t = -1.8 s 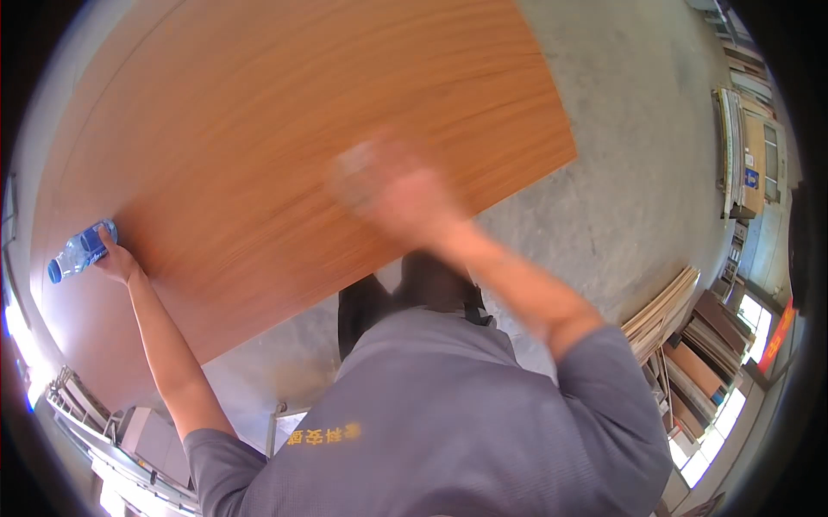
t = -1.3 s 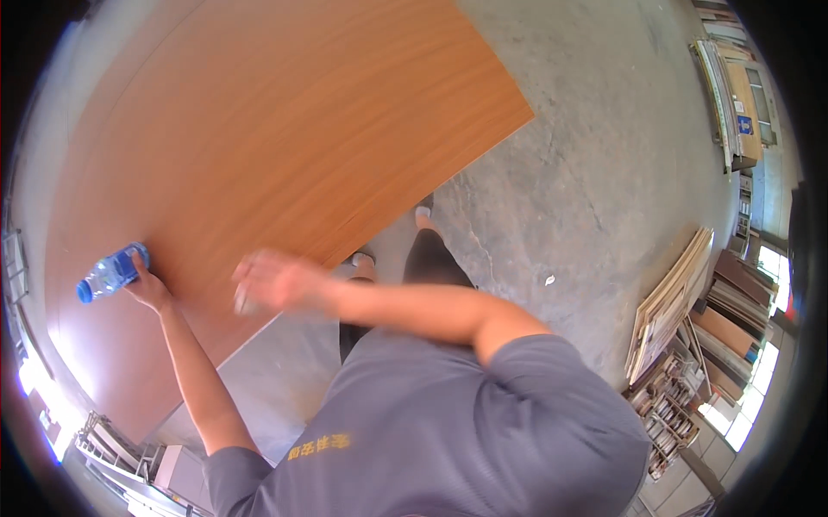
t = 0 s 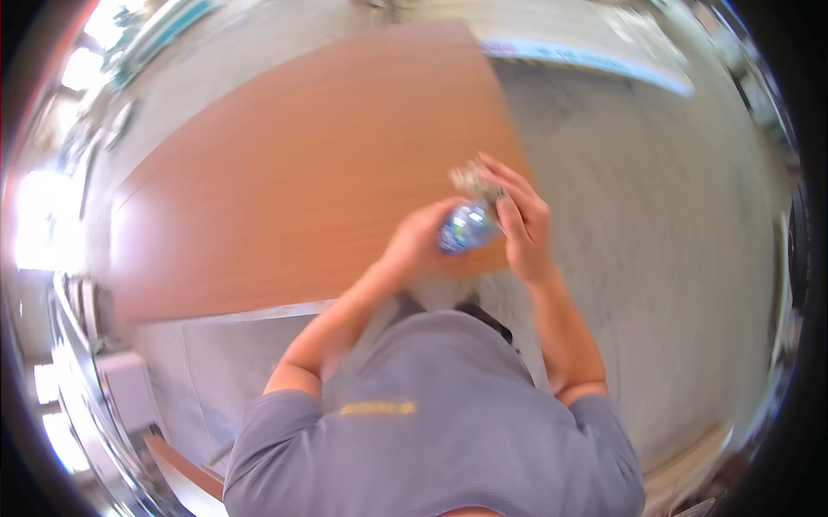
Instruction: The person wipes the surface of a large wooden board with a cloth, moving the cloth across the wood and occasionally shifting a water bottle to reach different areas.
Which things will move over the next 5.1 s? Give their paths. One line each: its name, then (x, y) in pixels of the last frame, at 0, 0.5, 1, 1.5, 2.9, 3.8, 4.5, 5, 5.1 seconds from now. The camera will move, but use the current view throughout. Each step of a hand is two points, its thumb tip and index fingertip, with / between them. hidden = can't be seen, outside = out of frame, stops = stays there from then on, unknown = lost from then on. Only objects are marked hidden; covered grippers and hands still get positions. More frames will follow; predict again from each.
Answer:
plastic water bottle with blue label: (468, 226) (502, 241) (461, 209) (445, 215) (448, 215) (465, 219) stops
beige wiping cloth: (476, 182) (519, 205) (523, 206) (527, 206) (564, 255) (493, 278) (496, 281) (490, 282) (511, 266)
left hand: (468, 248)/(464, 200) (488, 263)/(485, 232) (474, 213)/(462, 190) (456, 229)/(441, 205) (446, 234)/(434, 215) (442, 262)/(432, 238) (504, 297)/(496, 262) (494, 300)/(507, 266) (513, 293)/(533, 263)
right hand: (505, 195)/(485, 175) (542, 192)/(521, 198) (458, 194)/(456, 195) (555, 197)/(537, 183) (530, 266)/(552, 241) (476, 299)/(492, 266) (526, 322)/(528, 305) (554, 373)/(567, 367) (555, 374)/(570, 371)

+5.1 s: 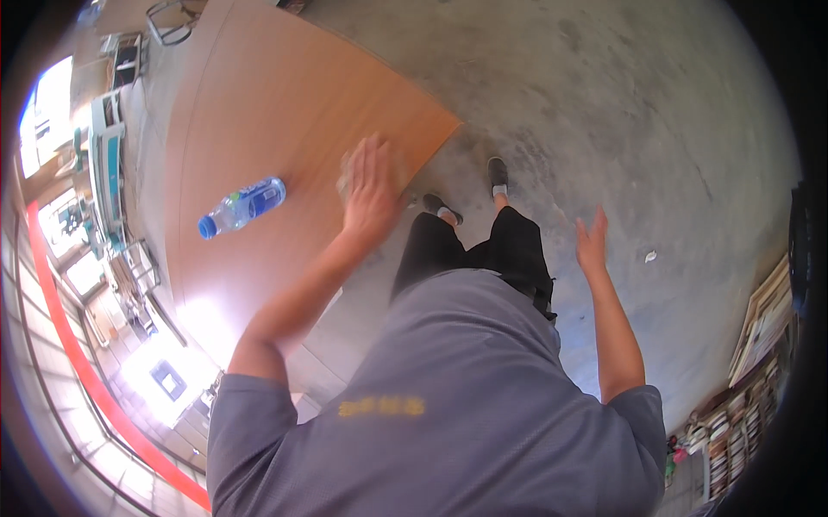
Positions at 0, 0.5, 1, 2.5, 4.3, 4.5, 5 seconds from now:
plastic water bottle with blue label: (245, 207) (245, 207) (245, 207) (245, 207) (245, 207) (245, 207) (257, 155)
beige wiping cloth: (360, 173) (348, 194) (384, 168) (316, 251) hidden hidden (339, 149)
left hand: (403, 191)/(383, 142) (387, 220)/(348, 173) (443, 196)/(410, 134) (341, 255)/(302, 237) (270, 340)/(258, 341) (242, 295)/(231, 302) (368, 131)/(325, 118)
right hand: (579, 223)/(599, 205) (583, 244)/(600, 232) (585, 224)/(612, 209) (377, 236)/(350, 191) (499, 186)/(504, 157) (307, 197)/(287, 140) (286, 148)/(279, 93)

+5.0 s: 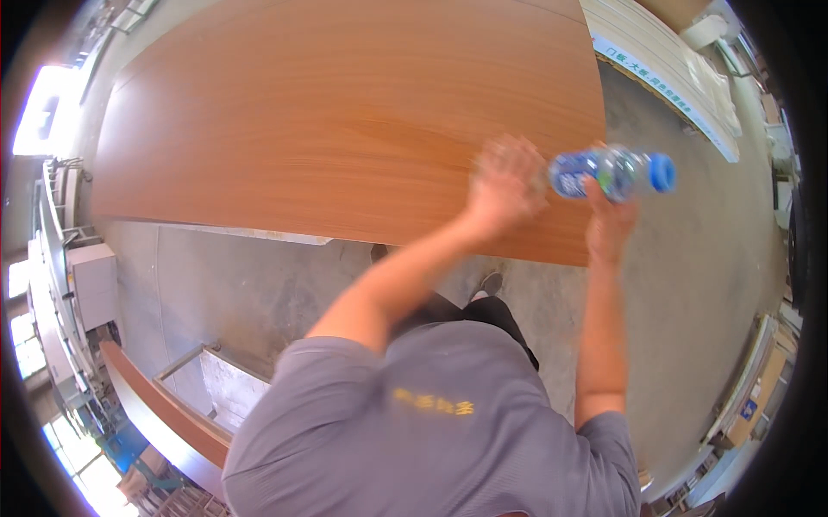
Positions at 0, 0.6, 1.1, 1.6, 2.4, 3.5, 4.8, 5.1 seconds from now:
plastic water bottle with blue label: (608, 173) (691, 246) (700, 116) (693, 89) (658, 51) (620, 30) (560, 44) (508, 50)
beige wiping cloth: (507, 174) (448, 106) (570, 225) (567, 79) (560, 216) (596, 68) (540, 20) (494, 24)
left hand: (541, 197)/(533, 153) (480, 107)/(453, 80) (582, 236)/(560, 204) (583, 87)/(559, 53) (573, 227)/(546, 203) (590, 61)/(571, 58) (551, 24)/(530, 14) (505, 41)/(495, 16)
right hand: (585, 176)/(610, 151) (675, 252)/(688, 238) (689, 124)/(691, 102) (684, 101)/(682, 84) (654, 62)/(646, 44) (625, 52)/(595, 32) (547, 63)/(517, 54) (490, 76)/(468, 69)

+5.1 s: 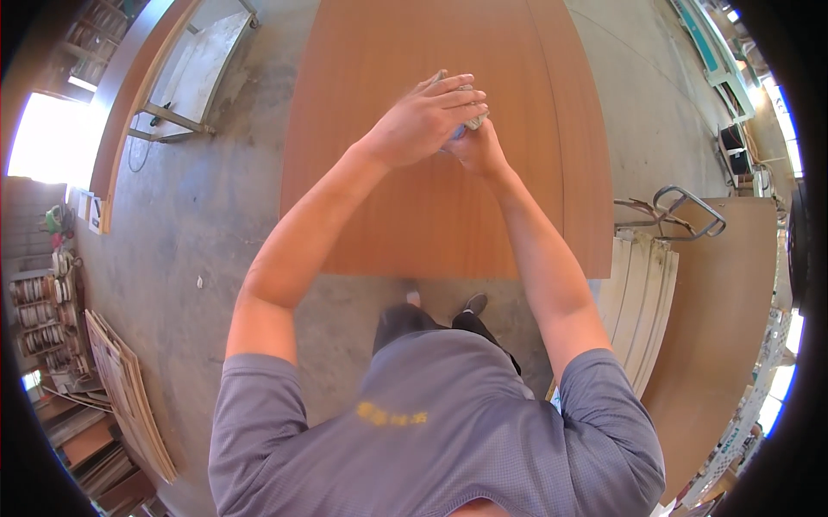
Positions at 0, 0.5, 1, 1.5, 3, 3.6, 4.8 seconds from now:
plastic water bottle with blue label: (457, 133) (451, 120) (451, 116) (451, 116) hidden hidden hidden
beige wiping cloth: (471, 106) (349, 133) (333, 223) (429, 226) (278, 226) (280, 224) hidden
left hand: (456, 119)/(482, 108) (319, 120)/(343, 104) (335, 238)/(317, 204) (476, 249)/(460, 207) (301, 225)/(267, 211) (304, 228)/(271, 212) unknown
right hand: (439, 136)/(439, 114) (437, 131)/(455, 103) (513, 166)/(549, 142) (589, 272)/(606, 256) (463, 265)/(472, 271) (466, 266)/(472, 278) (468, 264)/(469, 279)

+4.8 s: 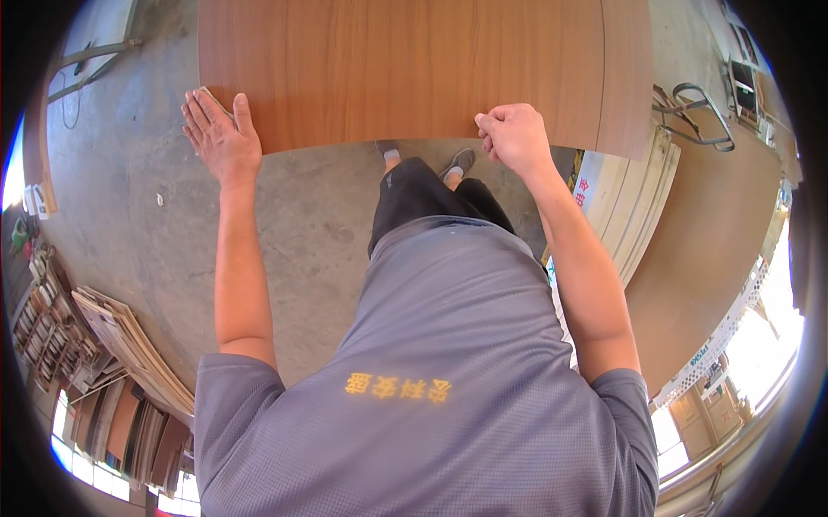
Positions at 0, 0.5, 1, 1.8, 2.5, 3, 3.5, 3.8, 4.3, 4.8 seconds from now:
right hand: (481, 117)/(484, 138) (483, 120)/(485, 140) (492, 113)/(495, 134) (517, 105)/(518, 121) (533, 125)/(559, 93) (502, 108)/(561, 72) (481, 116)/(541, 70) (485, 116)/(540, 71) (498, 109)/(553, 69) (413, 99)/(463, 35)

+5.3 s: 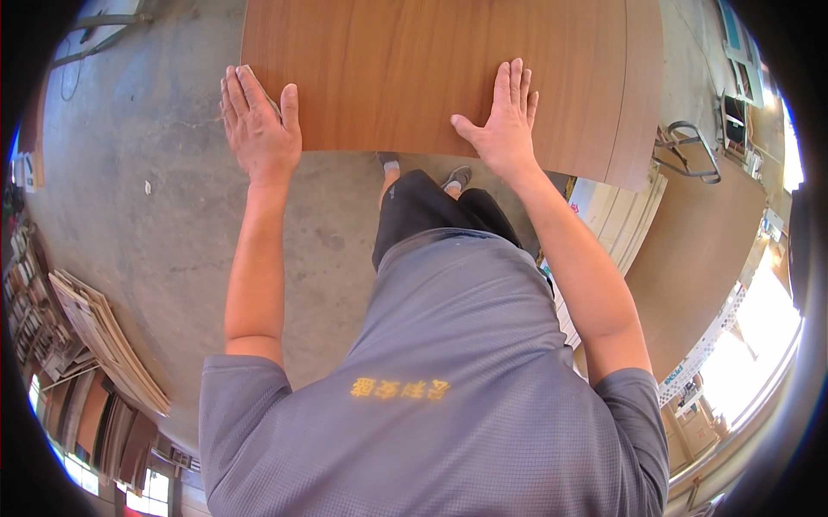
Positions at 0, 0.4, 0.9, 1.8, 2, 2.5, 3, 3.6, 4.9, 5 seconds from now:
beige wiping cloth: (263, 93) (264, 92) (265, 95) (269, 98) (271, 99) (271, 101) (500, 123) (512, 110) (303, 106) (255, 106)
left hand: (294, 86)/(242, 68) (295, 85)/(243, 67) (294, 85)/(244, 66) (294, 84)/(244, 67) (294, 84)/(245, 67) (293, 83)/(245, 65) (534, 167)/(523, 109) (541, 154)/(539, 105) (387, 134)/(349, 81) (304, 122)/(253, 85)

